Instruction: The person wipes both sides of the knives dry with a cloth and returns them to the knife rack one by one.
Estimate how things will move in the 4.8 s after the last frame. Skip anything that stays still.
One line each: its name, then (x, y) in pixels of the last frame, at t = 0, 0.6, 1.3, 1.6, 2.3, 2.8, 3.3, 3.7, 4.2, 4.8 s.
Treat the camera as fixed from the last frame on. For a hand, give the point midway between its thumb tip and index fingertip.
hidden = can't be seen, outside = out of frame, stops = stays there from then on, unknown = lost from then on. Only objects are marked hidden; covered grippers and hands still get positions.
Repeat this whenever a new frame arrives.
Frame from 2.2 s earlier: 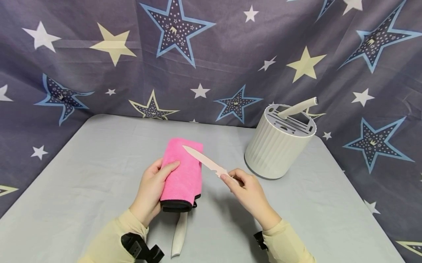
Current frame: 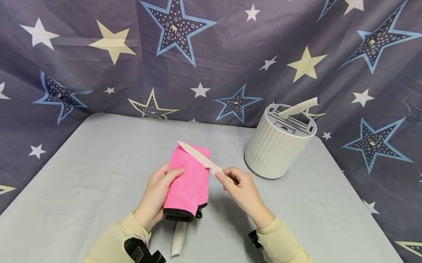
pink cloth with black trim: (188, 182) (193, 189) (192, 185) (193, 183) (199, 181) (200, 182) (204, 187) (208, 191) (214, 201) (212, 201)
small pink knife: (211, 165) (210, 164) (211, 160) (216, 158) (214, 161) (214, 164) (216, 166) (221, 163) (231, 153) (229, 156)
left hand: (180, 168) (187, 171) (185, 169) (185, 166) (192, 166) (197, 171) (201, 174) (205, 180) (211, 188) (210, 184)
right hand: (212, 176) (209, 175) (209, 173) (211, 168) (209, 171) (210, 173) (213, 173) (218, 168) (225, 159) (224, 163)

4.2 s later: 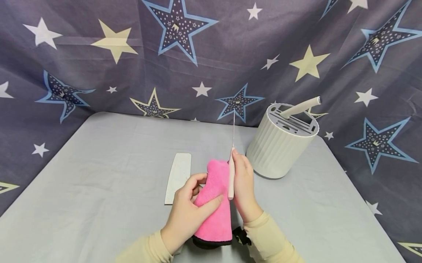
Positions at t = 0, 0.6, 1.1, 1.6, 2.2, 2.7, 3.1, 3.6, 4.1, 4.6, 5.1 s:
pink cloth with black trim: (215, 200) (213, 200) (208, 194) (206, 189) (211, 195) (216, 202) (218, 211) (218, 214) (212, 207) (207, 202) (202, 194)
small pink knife: (233, 152) (230, 156) (223, 163) (221, 167) (227, 163) (232, 156) (234, 154) (238, 153) (237, 152) (232, 155) (229, 157)
left hand: (212, 187) (211, 184) (205, 177) (203, 172) (208, 178) (216, 188) (220, 196) (219, 197) (211, 188) (204, 183) (198, 176)
right hand: (226, 158) (226, 163) (220, 171) (218, 175) (222, 170) (227, 164) (230, 163) (229, 163) (228, 160) (222, 161) (219, 163)

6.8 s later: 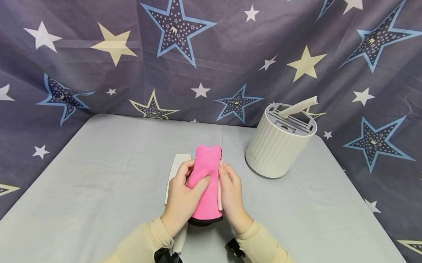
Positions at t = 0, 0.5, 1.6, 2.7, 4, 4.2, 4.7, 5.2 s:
pink cloth with black trim: (206, 184) (211, 192) (212, 198) (209, 189) (216, 205) (213, 201) (212, 198) (219, 210)
small pink knife: (221, 164) (226, 157) (228, 159) (225, 164) (236, 157) (232, 159) (230, 161) (239, 155)
left hand: (200, 169) (207, 177) (208, 181) (204, 172) (213, 184) (209, 179) (208, 178) (218, 190)
right hand: (211, 165) (217, 156) (215, 161) (214, 160) (225, 156) (220, 159) (217, 162) (227, 157)

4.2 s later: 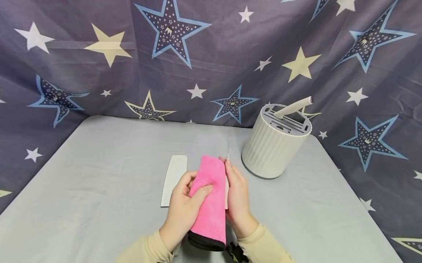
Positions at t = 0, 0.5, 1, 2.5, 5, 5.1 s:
pink cloth with black trim: (209, 202) (208, 199) (215, 211) (194, 186) (172, 184) (172, 184)
small pink knife: (228, 160) (226, 161) (235, 156) (271, 130) (298, 122) (298, 122)
left hand: (205, 180) (204, 179) (214, 191) (186, 169) (165, 169) (165, 169)
right hand: (216, 160) (213, 163) (223, 157) (268, 135) (294, 117) (297, 118)

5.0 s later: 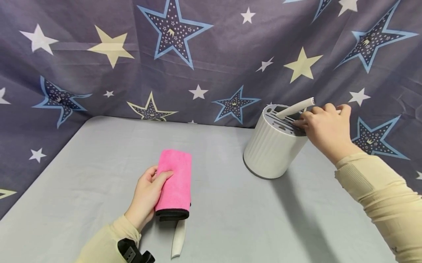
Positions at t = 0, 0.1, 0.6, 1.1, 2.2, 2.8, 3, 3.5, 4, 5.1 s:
pink cloth with black trim: (175, 184) (175, 184) (169, 180) (162, 181) (146, 184) (149, 185) (150, 186) (149, 185) (155, 178) (192, 152)
small pink knife: (300, 123) (300, 123) (305, 123) (311, 122) stops
white cleaver: (181, 226) (181, 226) (181, 226) (181, 226) (181, 226) (184, 197) (186, 188) (194, 180) (196, 177) (194, 174)
left hand: (168, 170) (167, 169) (162, 165) (156, 165) (141, 168) (145, 169) (145, 169) (145, 168) (150, 161) (185, 154)
right hand: (296, 118) (299, 119) (298, 118) (254, 151) (183, 212) (185, 216) (190, 206) (195, 192) (194, 187) (195, 186)

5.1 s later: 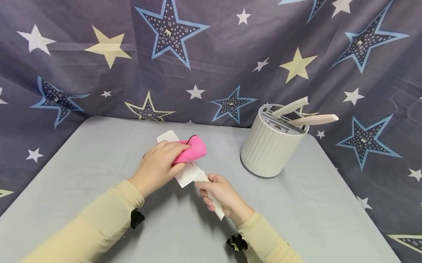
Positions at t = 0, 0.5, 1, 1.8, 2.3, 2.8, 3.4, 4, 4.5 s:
pink cloth with black trim: (189, 150) (193, 151) (193, 156) (184, 141) (178, 132) (175, 136) (189, 151) (200, 164) (197, 153)
white cleaver: (191, 172) (204, 170) (204, 175) (195, 173) (194, 175) (195, 175) (200, 174) (190, 143) (205, 174)
left hand: (182, 153) (198, 161) (197, 165) (184, 147) (175, 136) (175, 142) (191, 159) (202, 173) (199, 161)
right hand: (192, 184) (197, 181) (199, 185) (199, 188) (201, 191) (200, 191) (202, 187) (204, 183) (204, 184)

